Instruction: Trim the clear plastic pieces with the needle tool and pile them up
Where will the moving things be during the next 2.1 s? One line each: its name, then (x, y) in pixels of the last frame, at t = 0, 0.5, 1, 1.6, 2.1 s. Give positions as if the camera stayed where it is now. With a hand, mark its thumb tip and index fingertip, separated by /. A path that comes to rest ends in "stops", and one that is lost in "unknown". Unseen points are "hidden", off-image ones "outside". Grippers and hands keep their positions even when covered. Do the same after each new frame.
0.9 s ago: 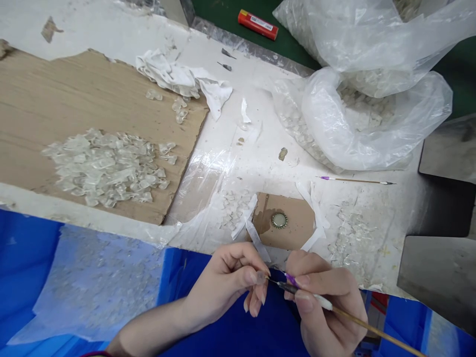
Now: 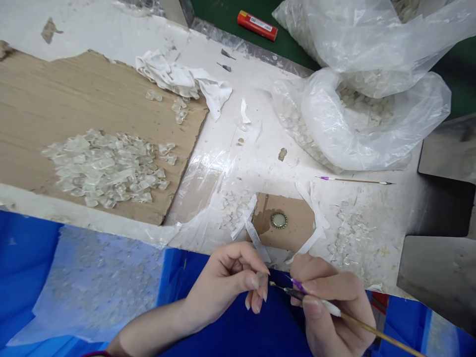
wooden-handled needle tool with purple tip: (347, 316) (346, 319) (395, 329) (347, 227) (349, 221)
small clear plastic piece: (262, 280) (263, 281) (262, 278) (265, 278) (274, 336)
left hand: (259, 278)/(263, 274) (265, 288)/(265, 278) (265, 282)/(261, 275) (269, 279)/(267, 269) (293, 349)/(282, 333)
right hand: (309, 296)/(300, 295) (307, 303)/(296, 300) (342, 285)/(325, 278) (351, 213)/(338, 206) (336, 197)/(344, 205)

